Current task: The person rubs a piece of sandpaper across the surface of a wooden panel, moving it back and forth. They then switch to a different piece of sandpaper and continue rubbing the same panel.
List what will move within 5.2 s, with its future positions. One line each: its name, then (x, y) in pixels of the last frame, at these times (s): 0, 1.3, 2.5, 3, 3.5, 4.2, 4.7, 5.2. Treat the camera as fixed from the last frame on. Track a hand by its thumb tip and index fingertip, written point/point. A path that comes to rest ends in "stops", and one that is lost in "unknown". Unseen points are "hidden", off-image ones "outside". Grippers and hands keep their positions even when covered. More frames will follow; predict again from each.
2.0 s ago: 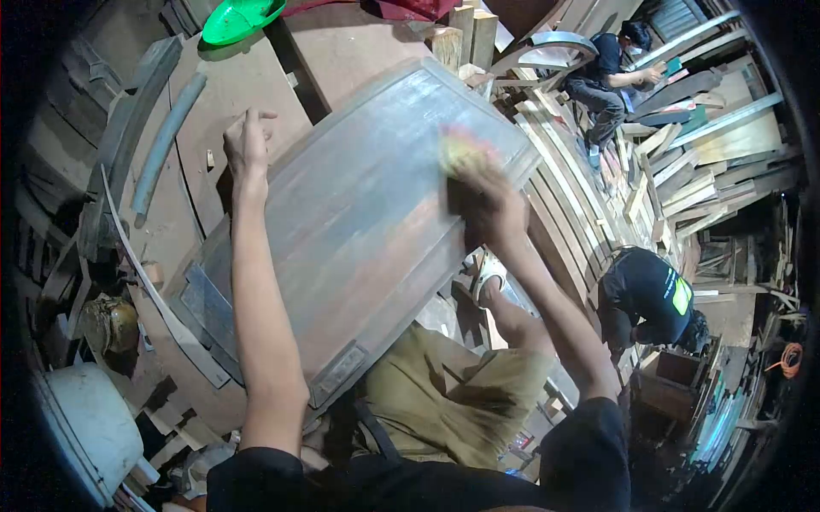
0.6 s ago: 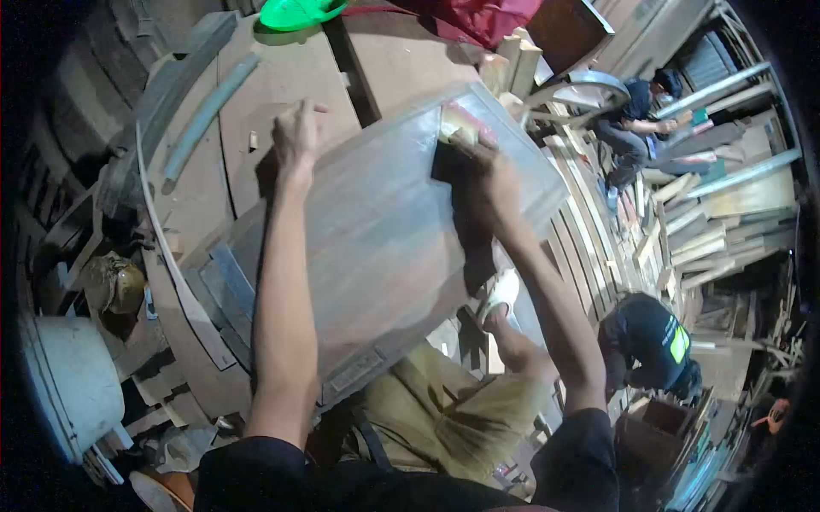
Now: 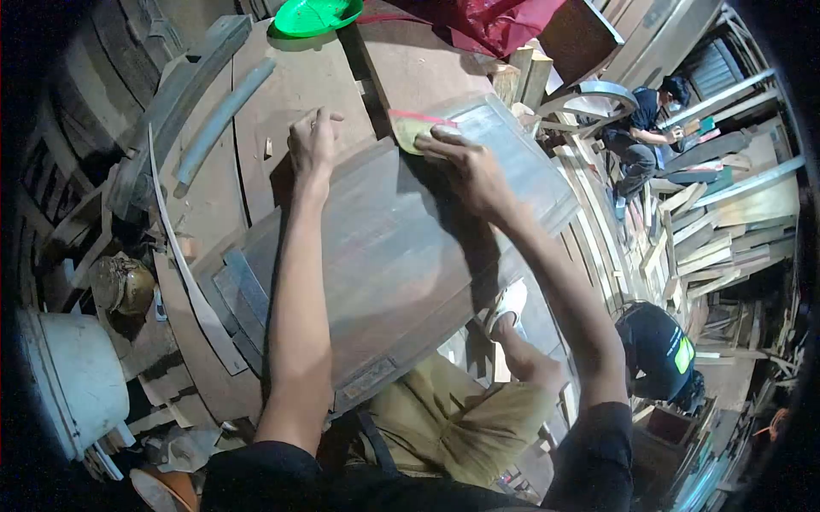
yellow sandpaper with pink edge: (419, 132) (471, 119) (443, 164) (467, 214) (472, 207) (407, 275) (461, 218) (498, 191)
right hand: (460, 150)/(442, 136) (464, 163)/(449, 149) (480, 182)/(465, 166) (498, 236)/(485, 214) (499, 237)/(480, 216) (457, 282)/(434, 260) (462, 276)/(449, 251) (473, 262)/(458, 237)

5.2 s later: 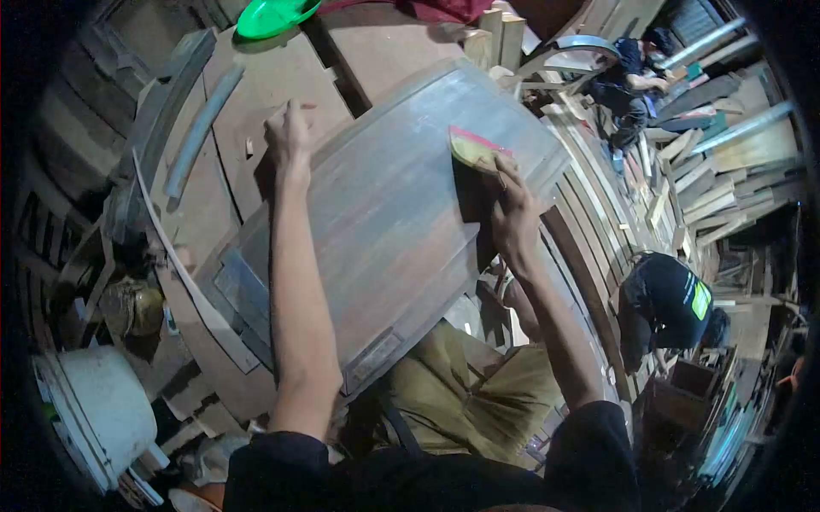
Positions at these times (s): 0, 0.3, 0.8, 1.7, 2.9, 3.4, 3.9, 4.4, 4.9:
yellow sandpaper with pink edge: (478, 150) (481, 126) (464, 94) (402, 228) (431, 235) (649, 224) (580, 263) (574, 260) (571, 262)
right hand: (464, 224)/(445, 201) (471, 182)/(453, 156) (451, 153)/(437, 138) (458, 218)/(436, 199) (473, 246)/(459, 212) (649, 225)/(643, 222) (592, 265)/(587, 263) (586, 260)/(580, 265) (583, 260)/(574, 270)

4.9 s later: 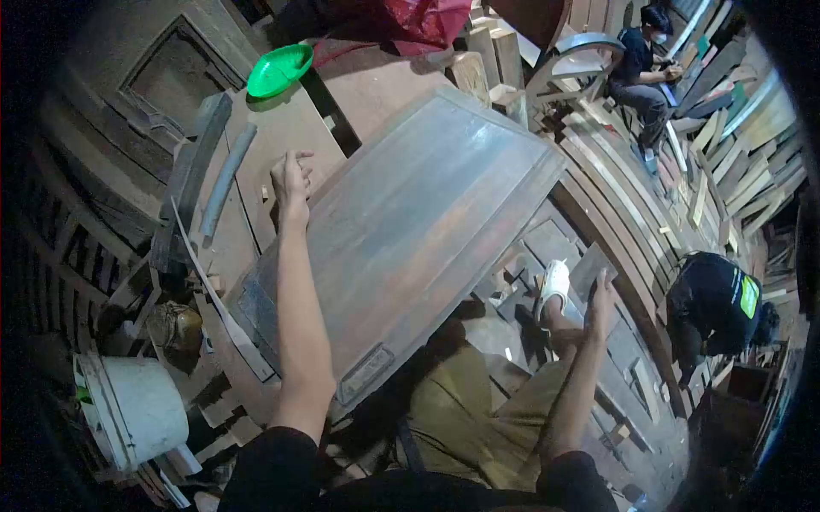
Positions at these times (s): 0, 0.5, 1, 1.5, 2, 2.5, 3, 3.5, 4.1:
yellow sandpaper with pink edge: (591, 273) (599, 286) (596, 268) (598, 265) (607, 271) (586, 265) (611, 295) (613, 273) (532, 206)
right hand: (603, 269)/(595, 281) (611, 281)/(602, 289) (613, 273)/(609, 267) (611, 276)/(604, 266) (616, 278)/(610, 267) (599, 277)/(606, 260) (628, 281)/(621, 267) (620, 284)/(619, 271) (536, 251)/(533, 224)

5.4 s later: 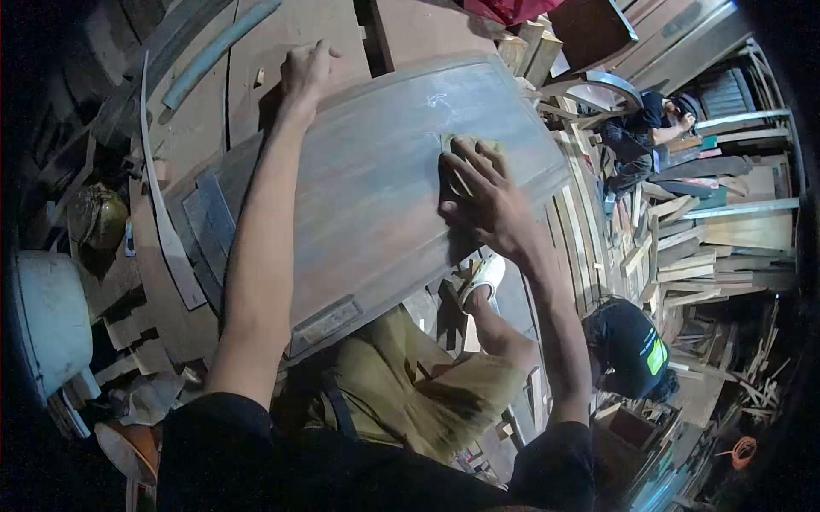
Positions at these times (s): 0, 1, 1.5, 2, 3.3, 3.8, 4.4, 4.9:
yellow sandpaper with pink edge: (471, 160) (464, 181) (426, 215) (440, 199) (475, 168) (488, 171) (434, 191) (468, 169)
right hand: (456, 208)/(454, 154) (479, 216)/(471, 182) (477, 214)/(463, 180) (479, 213)/(471, 175) (489, 208)/(487, 172) (494, 201)/(497, 166) (473, 215)/(462, 179) (480, 205)/(481, 168)

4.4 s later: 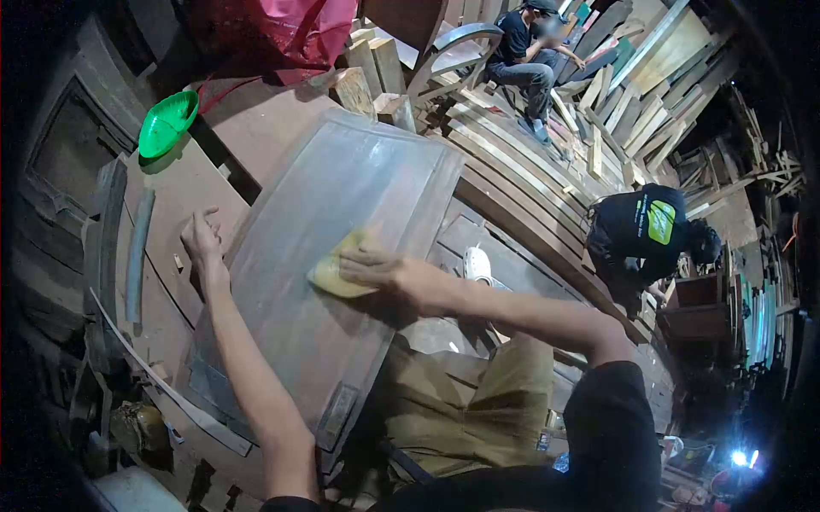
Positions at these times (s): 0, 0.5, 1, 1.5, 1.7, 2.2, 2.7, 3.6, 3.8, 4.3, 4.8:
yellow sandpaper with pink edge: (343, 266) (357, 230) (395, 171) (396, 164) (379, 187) (361, 250) (360, 239) (358, 256) (347, 322) (337, 297) (362, 252)
right hand: (387, 261)/(357, 242) (388, 249)/(366, 222) (393, 243)/(373, 213) (398, 230)/(376, 208) (403, 210)/(383, 195) (400, 236)/(375, 218) (403, 215)/(381, 198) (390, 254)/(365, 232) (388, 288)/(362, 270) (364, 300)/(342, 280) (373, 298)/(353, 284)

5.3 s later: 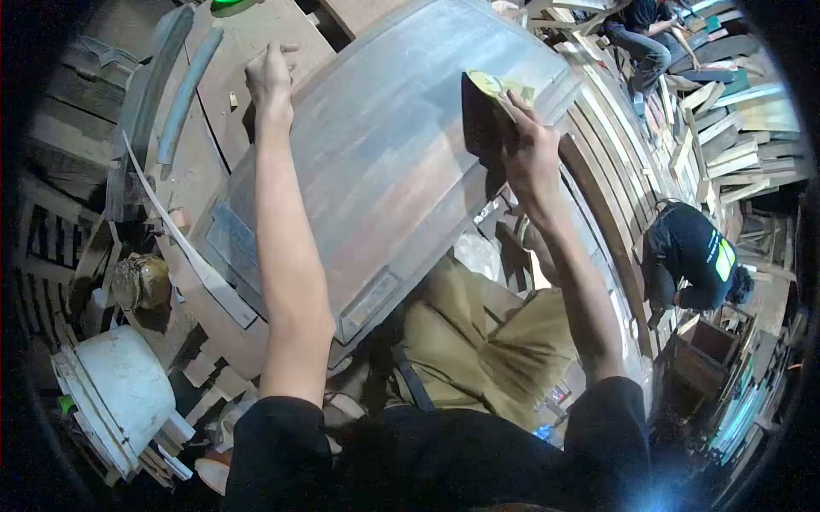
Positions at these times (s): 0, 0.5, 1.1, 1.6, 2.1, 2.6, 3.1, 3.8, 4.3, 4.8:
yellow sandpaper with pink edge: (500, 91) (466, 110) (531, 52) (442, 61) (393, 74) (372, 69) (397, 33) (438, 7) (480, 4) (472, 17)
right hand: (470, 149)/(444, 132) (502, 115)/(488, 87) (514, 96)/(499, 71) (473, 72)/(456, 58) (440, 65)/(425, 49) (424, 50)/(407, 42) (437, 43)/(420, 41) (463, 29)/(457, 24) (478, 24)/(476, 26) (469, 57)/(451, 39)

